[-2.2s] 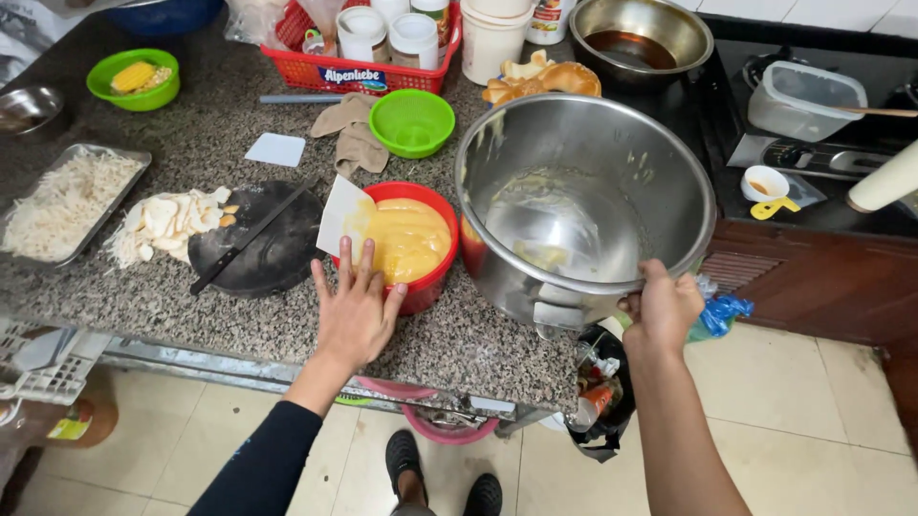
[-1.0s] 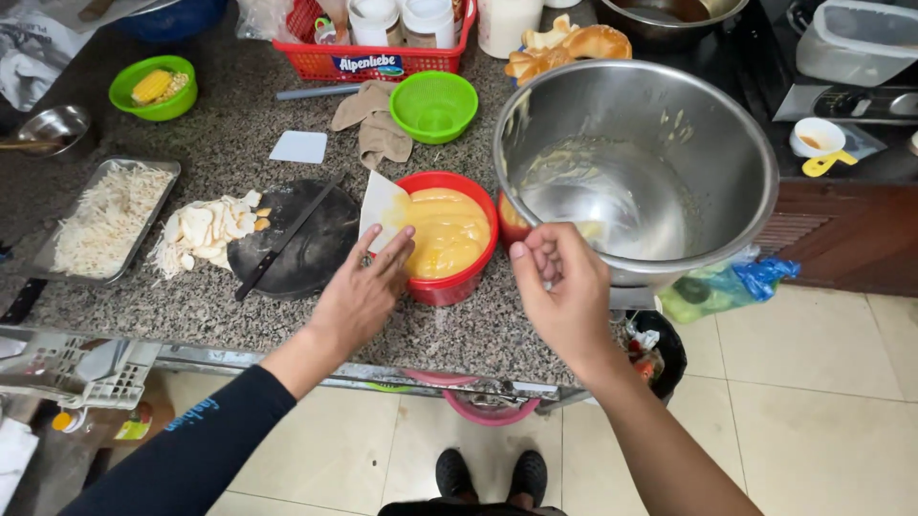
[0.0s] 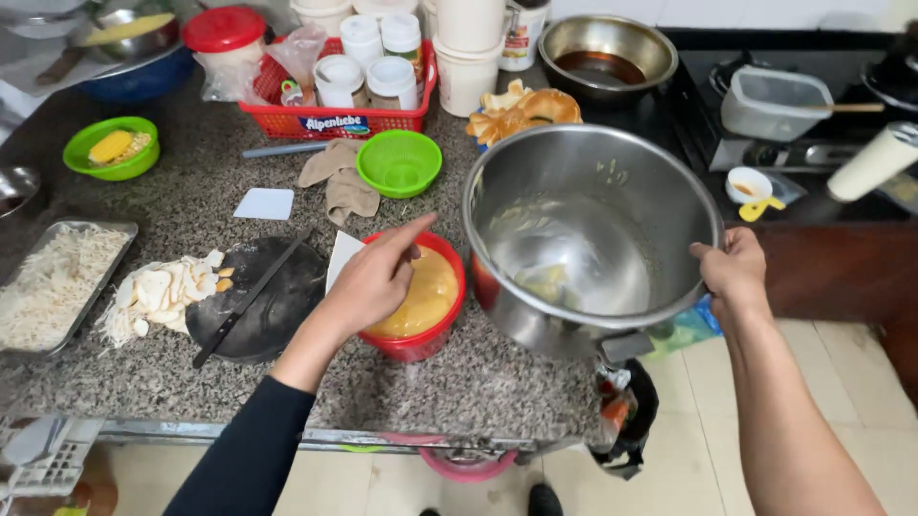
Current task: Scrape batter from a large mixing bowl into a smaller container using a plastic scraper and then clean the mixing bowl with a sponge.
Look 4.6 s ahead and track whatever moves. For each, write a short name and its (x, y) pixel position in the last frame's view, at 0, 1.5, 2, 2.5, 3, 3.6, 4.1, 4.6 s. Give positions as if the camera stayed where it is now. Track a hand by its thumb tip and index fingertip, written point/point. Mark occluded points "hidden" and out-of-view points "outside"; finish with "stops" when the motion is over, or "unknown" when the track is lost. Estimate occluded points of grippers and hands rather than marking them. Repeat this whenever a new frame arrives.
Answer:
large stainless steel mixing bowl: (591, 236) (545, 210) (563, 208) (575, 210) stops
white plastic dough scraper: (346, 259) (346, 259) (346, 259) (346, 259) (346, 259) (346, 259) (358, 255) (393, 313)
left hand: (405, 264)/(426, 212) (582, 328)/(557, 288) (396, 320)/(397, 277) (373, 354)/(371, 329) (368, 350)/(383, 295) (432, 361)/(396, 327) (352, 264)/(324, 239) (369, 333)/(388, 301)
right hand: (694, 241)/(712, 237) (621, 133)/(637, 130) (653, 210)/(668, 206) (652, 211)/(701, 189) (488, 260)/(496, 240) (455, 310)/(450, 290) (462, 309)/(468, 305) (454, 310)/(433, 322)

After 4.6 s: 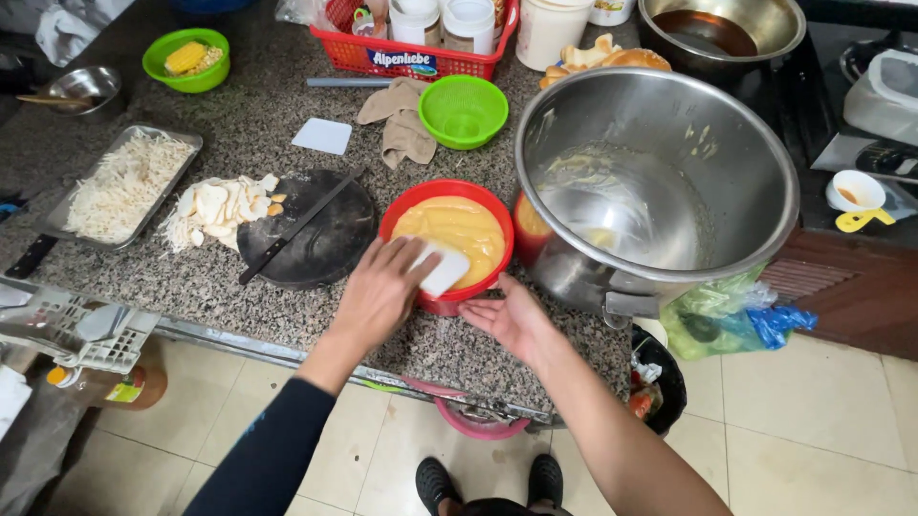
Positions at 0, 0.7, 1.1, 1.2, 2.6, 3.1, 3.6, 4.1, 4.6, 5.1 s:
large stainless steel mixing bowl: (654, 186) (654, 186) (654, 186) (654, 186) (654, 186) (624, 195) (628, 196) (627, 195) (620, 205) (625, 199)
white plastic dough scraper: (439, 267) (421, 309) (413, 251) (391, 228) (457, 171) (646, 161) (569, 235) (594, 281) (684, 252) (566, 256)
left hand: (412, 283)/(436, 254) (387, 336)/(424, 307) (380, 271)/(409, 247) (379, 236)/(388, 208) (438, 164)/(448, 152) (635, 161)/(645, 148) (560, 229)/(558, 227) (593, 273)/(585, 266) (691, 243)/(686, 241) (572, 248)/(561, 249)
right hand: (499, 275)/(476, 283) (499, 275)/(474, 292) (500, 278)/(473, 293) (496, 281)/(471, 294) (747, 218)/(732, 214) (774, 180)/(751, 193) (777, 202)/(757, 209) (780, 201)/(756, 208) (789, 228)/(745, 232) (764, 137)/(754, 151)

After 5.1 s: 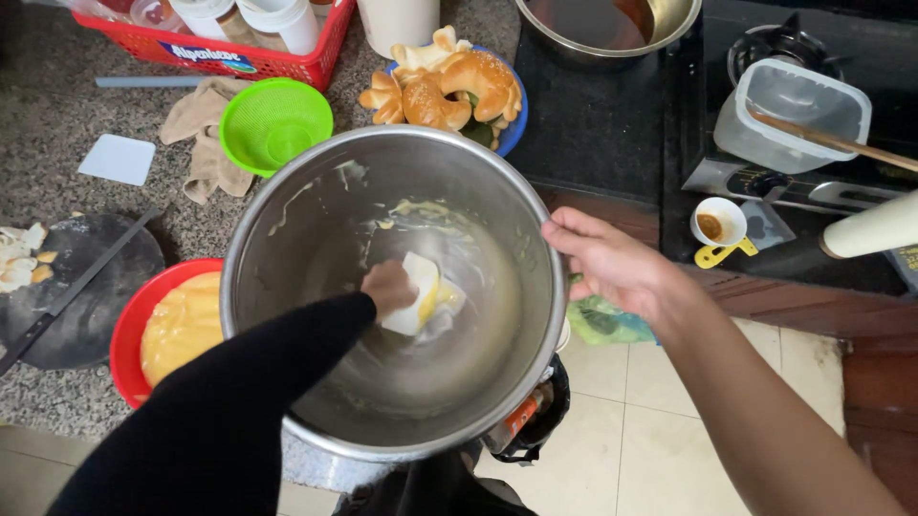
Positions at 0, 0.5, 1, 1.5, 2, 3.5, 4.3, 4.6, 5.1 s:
large stainless steel mixing bowl: (394, 292) (388, 290) (392, 288) (386, 284) (400, 276) (395, 281) (395, 281) (395, 281) (408, 237)
white plastic dough scraper: (412, 294) (472, 333) (484, 307) (406, 290) (484, 314) (94, 311) (128, 483) (58, 403) (388, 222)
left hand: (413, 288)/(408, 284) (471, 329)/(466, 312) (475, 302)/(492, 281) (413, 291)/(414, 290) (480, 311)/(482, 297) (70, 323)/(68, 281) outside/(134, 481) (11, 438)/(42, 400) (375, 221)/(397, 194)
right hand: (545, 226)/(538, 239) (550, 278)/(541, 292) (575, 294)/(549, 310) (538, 247)/(527, 255) (556, 267)/(550, 280) (333, 278)/(343, 261) (189, 354)/(202, 345) (300, 311)/(303, 304) (554, 248)/(571, 236)

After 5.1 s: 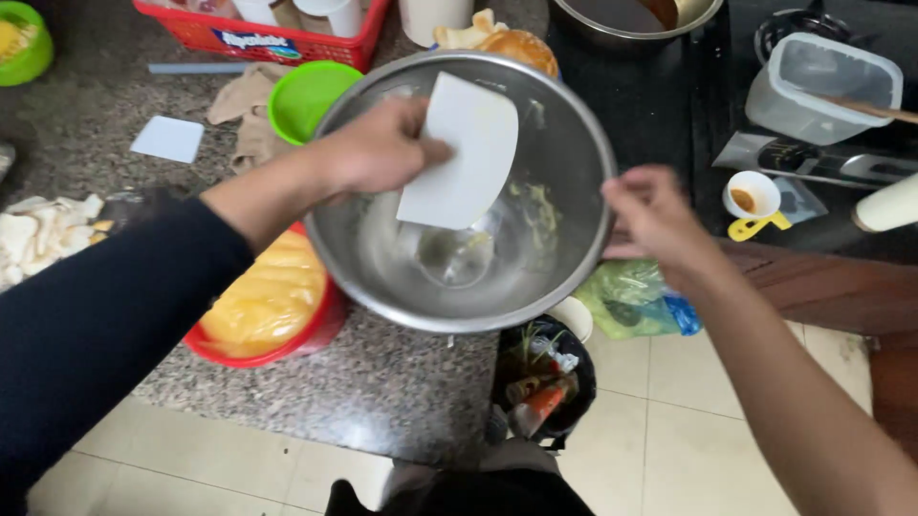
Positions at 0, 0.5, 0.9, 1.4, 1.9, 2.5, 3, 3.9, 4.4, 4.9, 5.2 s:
white plastic dough scraper: (460, 152) (456, 237) (471, 272) (517, 282) (440, 234) (510, 284) (510, 230) (509, 288) (523, 223) (178, 187) (235, 311)
left hand: (450, 148)/(467, 128) (453, 228)/(446, 223) (463, 267)/(460, 267) (518, 281)/(496, 251) (438, 235)/(439, 229) (511, 282)/(502, 265) (509, 223)/(506, 215) (509, 287)/(504, 268) (524, 225)/(538, 208) (167, 201)/(182, 180) (210, 337)/(222, 291)
right hand: (609, 187)/(623, 180) (608, 215)/(601, 231) (601, 223)/(577, 208) (593, 244)/(567, 232) (613, 182)/(601, 191) (611, 207)/(607, 212) (597, 270)/(567, 271) (603, 238)/(590, 228) (645, 168)/(626, 186) (470, 107)/(462, 105) (323, 192)/(316, 200)

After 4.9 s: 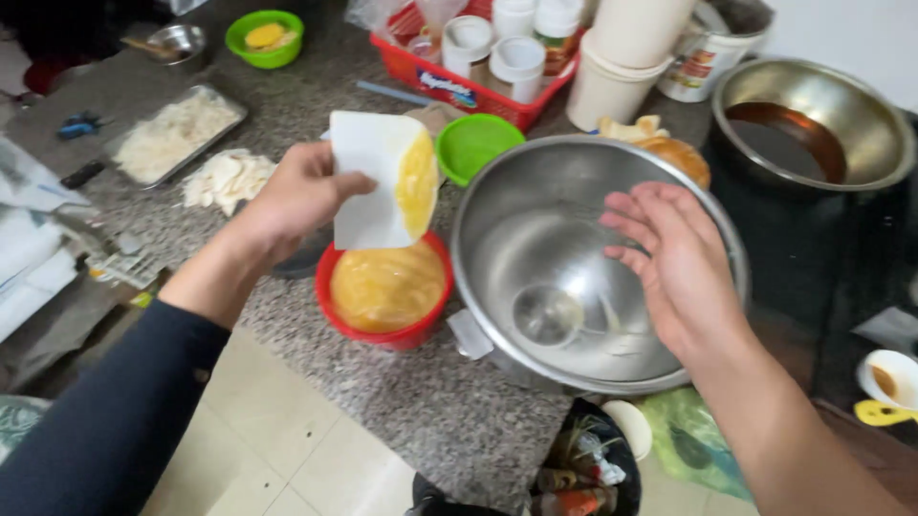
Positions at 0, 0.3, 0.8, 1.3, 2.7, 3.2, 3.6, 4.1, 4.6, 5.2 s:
large stainless steel mixing bowl: (595, 265) (595, 265) (595, 265) (595, 265) (566, 267) (565, 270) (575, 279) (589, 252) stops
white plastic dough scraper: (383, 181) (368, 289) (345, 348) (338, 243) (535, 306) (595, 357) (641, 347) (546, 281) (537, 288) (585, 359)
left hand: (373, 188)/(386, 177) (341, 302)/(366, 269) (312, 375)/(353, 346) (313, 261)/(338, 236) (535, 302)/(529, 297) (599, 356)/(596, 343) (646, 346)/(652, 339) (547, 279)/(547, 265) (532, 280)/(531, 276) (584, 358)/(585, 350)
right hand: (647, 198)/(637, 194) (502, 223)/(493, 228) (429, 254)/(419, 260) (511, 239)/(503, 241) (721, 308)/(711, 313) (723, 322)/(717, 323) (729, 352)/(732, 353) (747, 331)/(716, 341) (705, 324)/(681, 315) (709, 339)/(683, 331)

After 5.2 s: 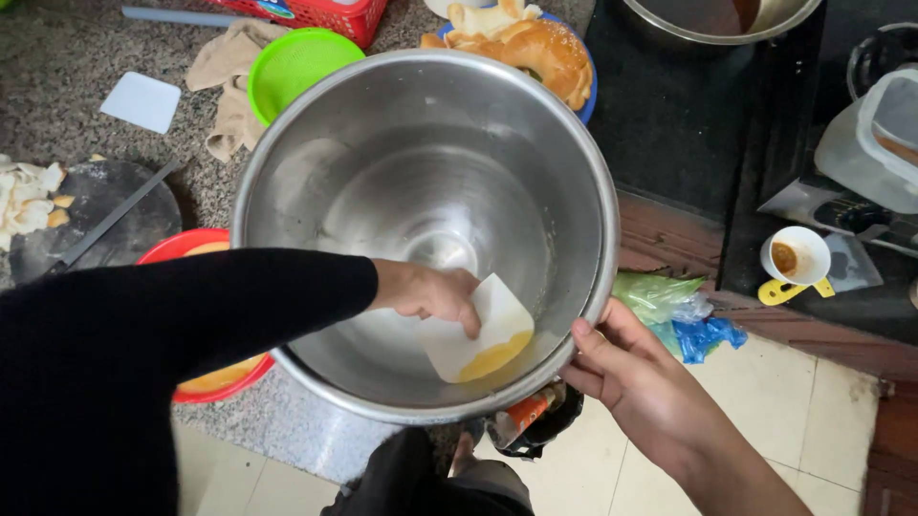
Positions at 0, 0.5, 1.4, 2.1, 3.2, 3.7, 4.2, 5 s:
large stainless steel mixing bowl: (425, 236) (431, 249) (423, 256) (422, 266) (424, 300) stops
white plastic dough scraper: (479, 331) (464, 248) (490, 336) (421, 255) (392, 306) (86, 316) (159, 432) (94, 350)
left hand: (473, 338)/(482, 315) (459, 252)/(462, 218) (490, 342)/(479, 294) (418, 248)/(412, 242) (386, 320)/(424, 273) (64, 335)/(73, 307) (142, 466)/(165, 424) (40, 361)/(64, 302)
right hand: (584, 321)/(561, 306) (619, 301)/(603, 307) (583, 351)/(549, 332) (603, 330)/(587, 340) (648, 258)/(641, 254) (313, 301)/(319, 305) (192, 365)/(201, 371) (513, 308)/(515, 304)

